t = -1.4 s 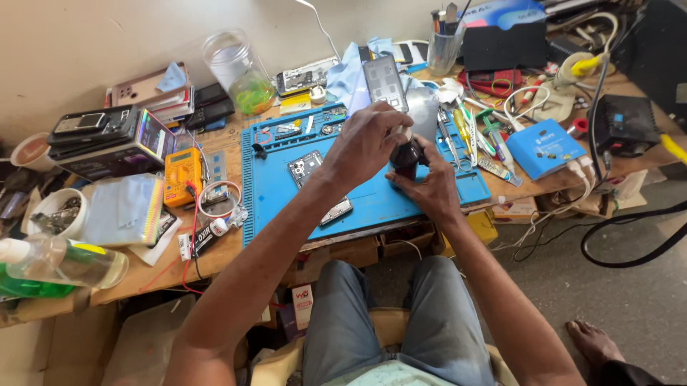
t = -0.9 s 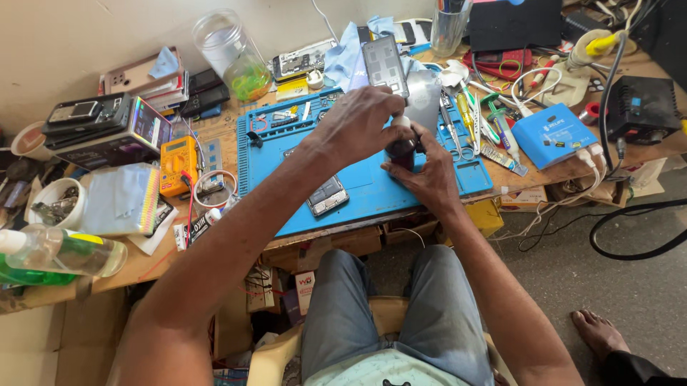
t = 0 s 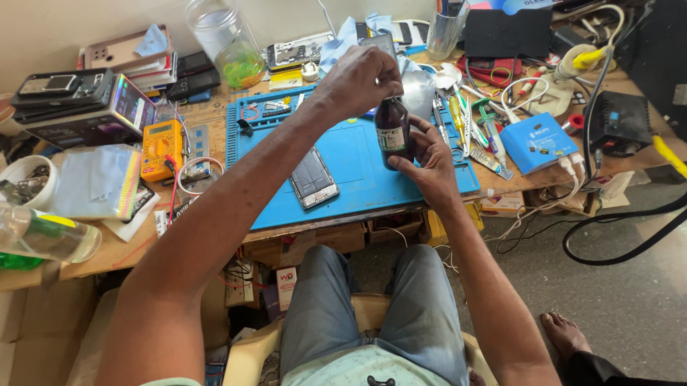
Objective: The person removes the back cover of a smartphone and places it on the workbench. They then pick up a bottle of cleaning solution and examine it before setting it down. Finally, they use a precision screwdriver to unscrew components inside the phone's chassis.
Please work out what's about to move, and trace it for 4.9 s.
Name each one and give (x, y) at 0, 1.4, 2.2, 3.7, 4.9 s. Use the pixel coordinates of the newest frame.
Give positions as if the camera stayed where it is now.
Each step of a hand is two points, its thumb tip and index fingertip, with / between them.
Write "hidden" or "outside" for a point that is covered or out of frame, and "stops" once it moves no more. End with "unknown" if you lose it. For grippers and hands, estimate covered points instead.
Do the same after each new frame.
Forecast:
brown bottle with white cap: (393, 131) (396, 132) (411, 127) (409, 132) (411, 133)
left hand: (400, 89)/(393, 84) (396, 89)/(399, 79) (407, 139)/(405, 109) (401, 146)/(397, 119) (400, 152)/(397, 119)
right hand: (389, 161)/(405, 117) (401, 160)/(405, 122) (430, 147)/(411, 120) stops

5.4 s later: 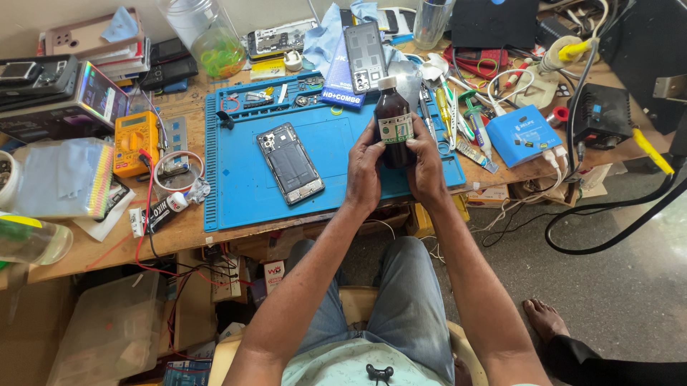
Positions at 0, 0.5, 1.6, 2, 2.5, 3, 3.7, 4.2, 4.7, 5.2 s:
left hand: (383, 145)/(382, 112) (385, 144)/(383, 111) (376, 145)/(382, 115) (373, 145)/(385, 115) (374, 145)/(383, 115) (393, 146)/(378, 108) (402, 150)/(379, 109) (401, 150)/(379, 109) (382, 150)/(377, 112) (376, 147)/(380, 114)
right hand: (412, 142)/(397, 110) (405, 144)/(399, 107) (387, 147)/(400, 104) (384, 149)/(401, 106) (383, 150)/(402, 105) (416, 144)/(400, 110) (421, 140)/(399, 112) (421, 141)/(399, 114) (402, 150)/(407, 106) (391, 151)/(409, 108)

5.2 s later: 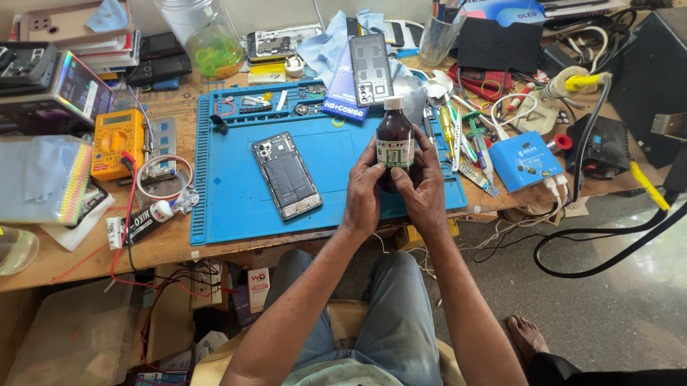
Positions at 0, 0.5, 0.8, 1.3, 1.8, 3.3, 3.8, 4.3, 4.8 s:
left hand: (380, 166)/(384, 130) (382, 161)/(387, 131) (381, 160)/(386, 132) (379, 160)/(387, 132) (377, 161)/(386, 134) (377, 162)/(391, 135) (377, 160)/(388, 133) (381, 156)/(383, 129) (393, 158)/(384, 127)
right hand: (395, 171)/(416, 127) (390, 171)/(416, 130) (387, 171)/(415, 129) (385, 172)/(415, 129) (383, 174)/(416, 129) (375, 183)/(415, 130) (376, 181)/(414, 129) (385, 171)/(414, 126) (399, 161)/(414, 127)

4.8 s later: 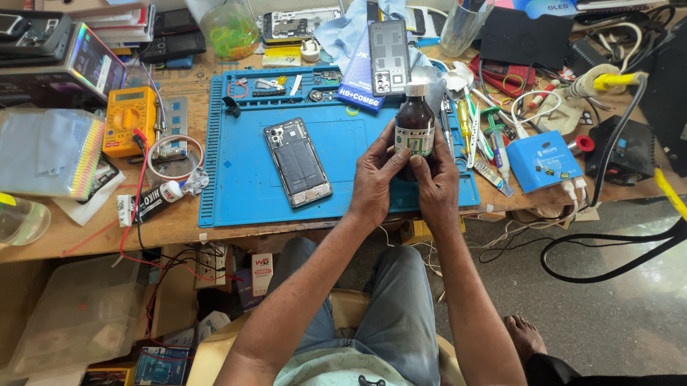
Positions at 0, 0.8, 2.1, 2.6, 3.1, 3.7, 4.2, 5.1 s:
brown bottle with white cap: (413, 133) (410, 132) outside outside hidden hidden hidden hidden
left hand: (407, 151)/(399, 118) (389, 144)/(396, 121) outside outside outside (208, 368)/(203, 364) (199, 349)/outside (274, 186)/(318, 140)

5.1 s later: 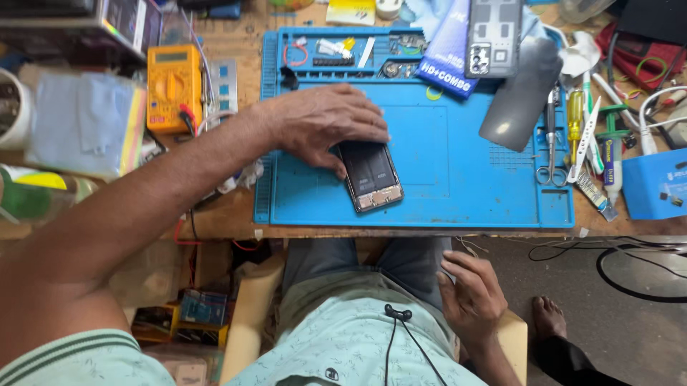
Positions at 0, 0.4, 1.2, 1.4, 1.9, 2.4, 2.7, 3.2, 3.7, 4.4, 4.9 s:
smartphone with exposed internals: (368, 166) (346, 143) (180, 238) (216, 205) (140, 228) (188, 195) (198, 191) (379, 121) (391, 115) (378, 167) (385, 166)
dark phone back cover: (495, 34) (495, 34) (558, 42) (552, 72) stops
purple JK Real screen packet: (450, 46) (450, 46) (450, 46) (454, 49) (399, 149) (390, 158) (390, 158) (390, 158) (421, 119) (394, 167) (383, 166)
left hand: (337, 182)/(394, 134) (339, 149)/(337, 127) (163, 228)/(170, 195) (198, 208)/(212, 182) (126, 236)/(167, 224) (175, 196)/(199, 198) (179, 183)/(186, 179) (390, 105)/(390, 86) (376, 156)/(385, 84) (333, 198)/(330, 134) (343, 206)/(339, 147)
right hand: (440, 269)/(447, 260) (486, 215)/(498, 204) (513, 78)/(564, 23) (458, 86)/(460, 53) (480, 155)/(475, 139) (361, 274)/(366, 222) (485, 208)/(511, 176) (491, 193)/(517, 172) (448, 157)/(470, 110) (461, 198)/(482, 160) (453, 187)/(475, 159)

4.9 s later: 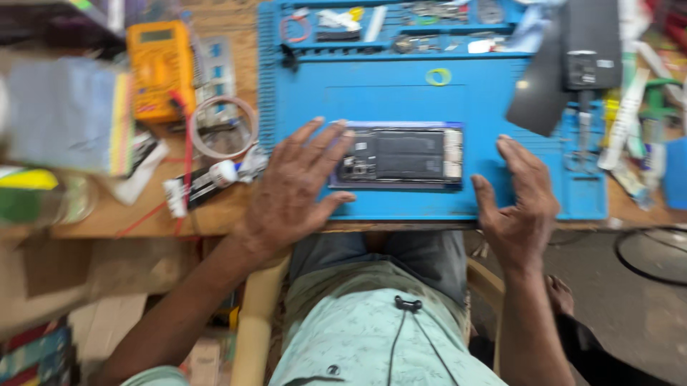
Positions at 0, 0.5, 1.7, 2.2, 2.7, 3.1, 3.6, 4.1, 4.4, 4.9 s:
precision screwdriver: hidden hidden (681, 86) (621, 129) (560, 115) (485, 97) (484, 84) (390, 107) (388, 108) (376, 109)
left hand: (352, 200)/(346, 136) (354, 211)/(355, 159) (341, 209)/(328, 145) (346, 205)/(329, 143) (351, 194)/(331, 116) stops
right hand: (472, 176)/(497, 146) (453, 183)/(483, 153) (667, 100)/(671, 85) (603, 147)/(622, 122) (528, 154)/(554, 127) (476, 120)/(526, 45) (468, 107)/(541, 36) (381, 119)/(404, 75) (377, 119)/(403, 78) (373, 130)/(385, 78)

